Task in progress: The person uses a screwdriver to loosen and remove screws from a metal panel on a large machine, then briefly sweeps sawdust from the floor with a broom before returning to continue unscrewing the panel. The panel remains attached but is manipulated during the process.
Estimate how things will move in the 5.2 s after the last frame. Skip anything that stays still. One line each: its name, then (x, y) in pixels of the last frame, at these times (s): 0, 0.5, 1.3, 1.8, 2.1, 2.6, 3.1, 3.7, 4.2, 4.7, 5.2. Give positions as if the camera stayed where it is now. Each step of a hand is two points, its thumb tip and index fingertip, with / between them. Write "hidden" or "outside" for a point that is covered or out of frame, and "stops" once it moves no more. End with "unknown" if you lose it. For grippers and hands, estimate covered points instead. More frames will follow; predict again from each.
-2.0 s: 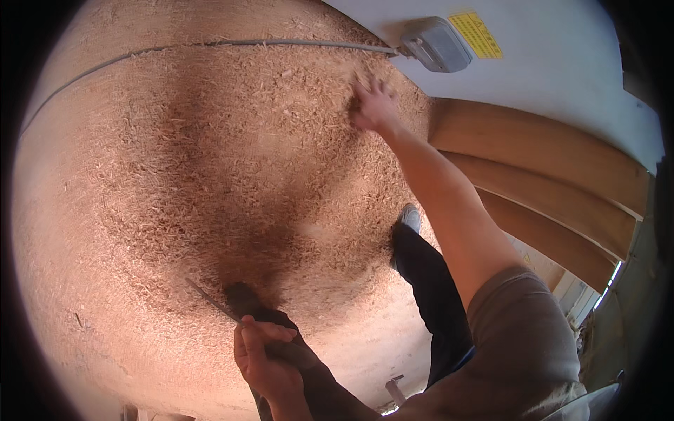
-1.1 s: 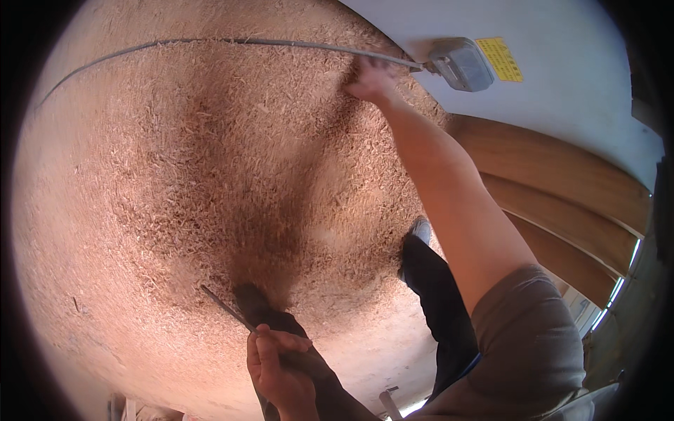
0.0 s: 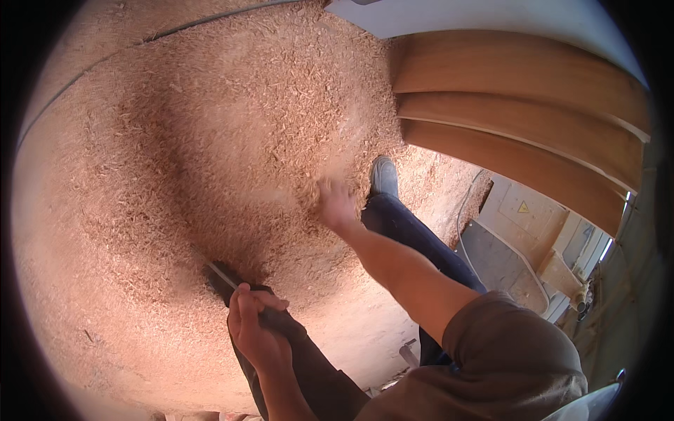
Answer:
screwdriver with green and orange handle: (253, 302) (308, 332) outside (425, 400) (444, 374) (471, 340) (507, 339) (537, 372) (497, 365) (447, 358) (472, 353)
left hand: (240, 291)/(254, 288) (294, 323)/(298, 321) outside outside outside outside outside unknown
right hand: (318, 206)/(321, 182) (357, 352)/(337, 332) outside (428, 416)/(438, 403) (449, 390)/(454, 378) (469, 358)/(469, 354) (496, 364)/(495, 355) (514, 406)/(512, 401) (474, 403)/(475, 392) (432, 394)/(435, 382) (456, 382)/(459, 380)

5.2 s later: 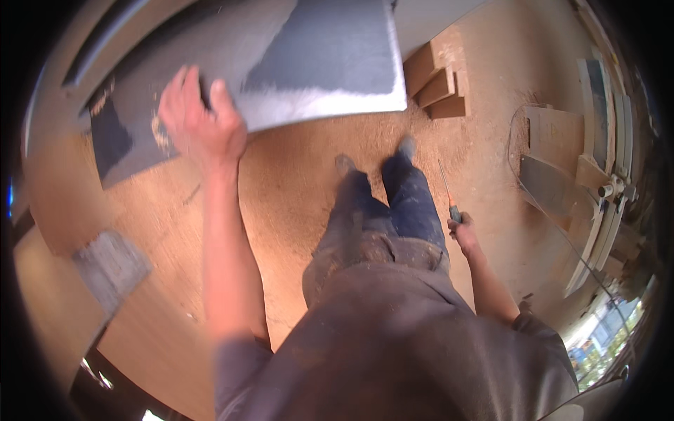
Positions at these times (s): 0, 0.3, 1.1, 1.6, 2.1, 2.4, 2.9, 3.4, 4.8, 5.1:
screwdriver with green and orange handle: (451, 202) (439, 204) (404, 229) (398, 229) (352, 171) (169, 106) (152, 84) (167, 93) (141, 227) (149, 169)
left hand: (219, 82)/(197, 69) (246, 89)/(234, 70) (392, 14)/(388, 19) (380, 15)/(377, 18) (216, 162)/(215, 154) (160, 161)/(165, 150) (136, 132)/(139, 122) (122, 104)/(122, 104) (107, 118)/(115, 108) (117, 121)/(126, 113)
right hand: (448, 222)/(453, 222) (433, 222)/(436, 223) (391, 245)/(395, 246) (390, 246)/(394, 246) (342, 199)/(349, 176) (190, 136)/(176, 120) (167, 116)/(166, 104) (179, 121)/(173, 105) (152, 232)/(145, 217) (147, 192)/(154, 186)

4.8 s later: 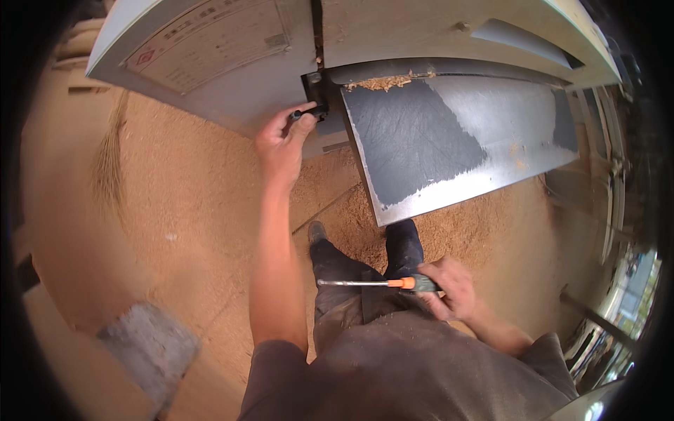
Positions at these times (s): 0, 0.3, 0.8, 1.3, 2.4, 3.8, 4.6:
screwdriver with green and orange handle: (396, 283) (362, 209) (351, 192) (352, 190) (346, 194) (348, 191) (352, 190)
left hand: (312, 114)/(310, 107) (304, 131)/(308, 125) (329, 131)/(344, 130) (329, 127)/(344, 126) (324, 125)/(335, 126) (322, 120)/(336, 122) (321, 114)/(332, 118)
right hand: (428, 281)/(426, 263) (367, 239)/(366, 233) (353, 220)/(351, 227) (350, 219)/(361, 196) (351, 221)/(346, 199) (366, 218)/(335, 198) (367, 220)/(358, 211)

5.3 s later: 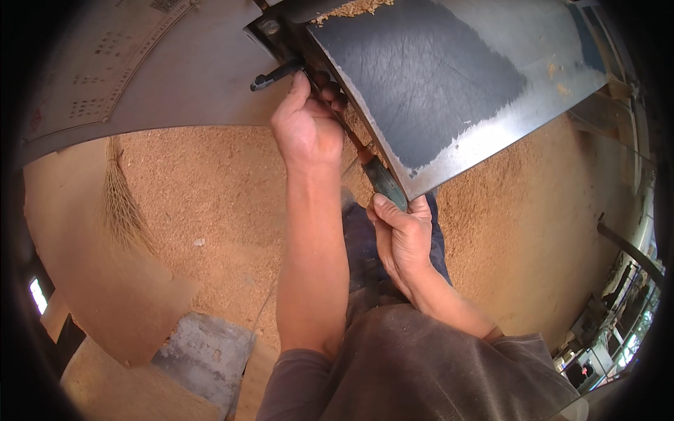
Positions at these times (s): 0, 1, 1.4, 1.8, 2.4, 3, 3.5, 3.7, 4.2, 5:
left hand: (296, 72)/(309, 64) (294, 72)/(301, 63) (296, 72)/(301, 63) (298, 72)/(299, 63) (297, 73)/(298, 61) stops
right hand: (377, 199)/(385, 176) (398, 180)/(385, 172) (390, 184)/(387, 171) (393, 187)/(388, 173) (391, 187)/(386, 174) (391, 188)/(375, 182) (391, 190)/(384, 173) (388, 189)/(375, 181) (377, 195)/(376, 177) (371, 198)/(383, 172)

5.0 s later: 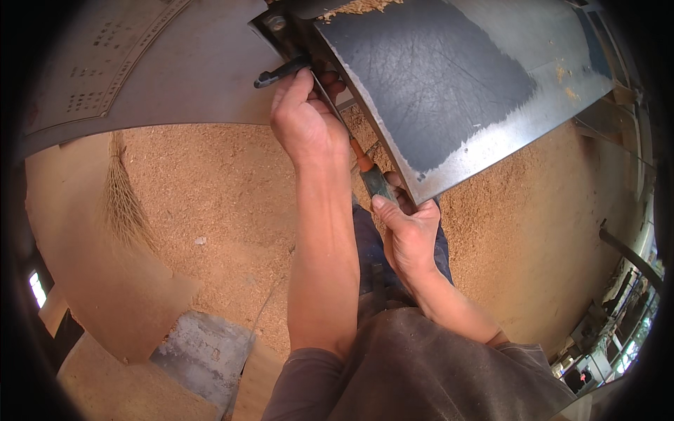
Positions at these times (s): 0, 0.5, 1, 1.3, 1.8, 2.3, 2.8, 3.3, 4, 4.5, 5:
screwdriver with green and orange handle: (362, 159) (358, 162) (361, 159) (363, 161) (365, 162) (364, 164) (366, 163) (366, 167) (350, 180) (336, 184) (332, 194)
small screw with coil spring: hidden hidden hidden hidden hidden hidden (306, 72) (308, 80) (275, 116) (224, 142) (211, 151)
left hand: (304, 70)/(304, 56) (304, 66)/(301, 55) (308, 67)/(299, 51) (311, 72)/(302, 57) (312, 75)/(304, 59) (309, 79)/(309, 67) (310, 80)/(310, 67) (315, 91)/(296, 78) (272, 133)/(260, 101) (191, 163)/(195, 112) (186, 169)/(197, 126)
right hand: (377, 201)/(389, 175) (388, 187)/(368, 189) (376, 196)/(389, 173) (374, 200)/(386, 178) (376, 202)/(386, 179) (376, 206)/(387, 180) (376, 205)/(388, 178) (375, 204)/(385, 179) (365, 216)/(374, 192) (355, 223)/(367, 195) (357, 231)/(370, 205)

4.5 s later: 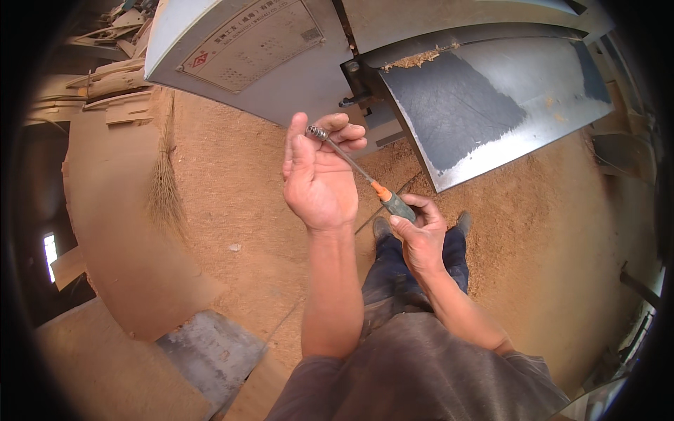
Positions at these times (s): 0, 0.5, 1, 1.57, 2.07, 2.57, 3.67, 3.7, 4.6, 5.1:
screwdriver with green and orange handle: (379, 188) (376, 194) (432, 246) (520, 134) (520, 141) (546, 139) (532, 145) (529, 144) (432, 235) (417, 210)
small screw with coil spring: (316, 133) (305, 137) (313, 141) (447, 200) (454, 205) (468, 197) (459, 206) (457, 207) (383, 151) (372, 141)
left hand: (290, 141)/(300, 110) (284, 145)/(299, 119) (300, 146)/(312, 118) (436, 203)/(430, 136) (445, 192)/(444, 142) (451, 180)/(457, 140) (450, 197)/(464, 163) (447, 198)/(463, 167) (377, 151)/(383, 141) (366, 137)/(371, 128)
right hand: (390, 221)/(402, 200) (392, 226)/(404, 206) (441, 278)/(429, 242) (476, 203)/(486, 182) (475, 205)/(489, 186) (496, 197)/(509, 175) (479, 206)/(496, 182) (476, 206)/(492, 183) (430, 272)/(437, 243) (427, 245)/(429, 219)

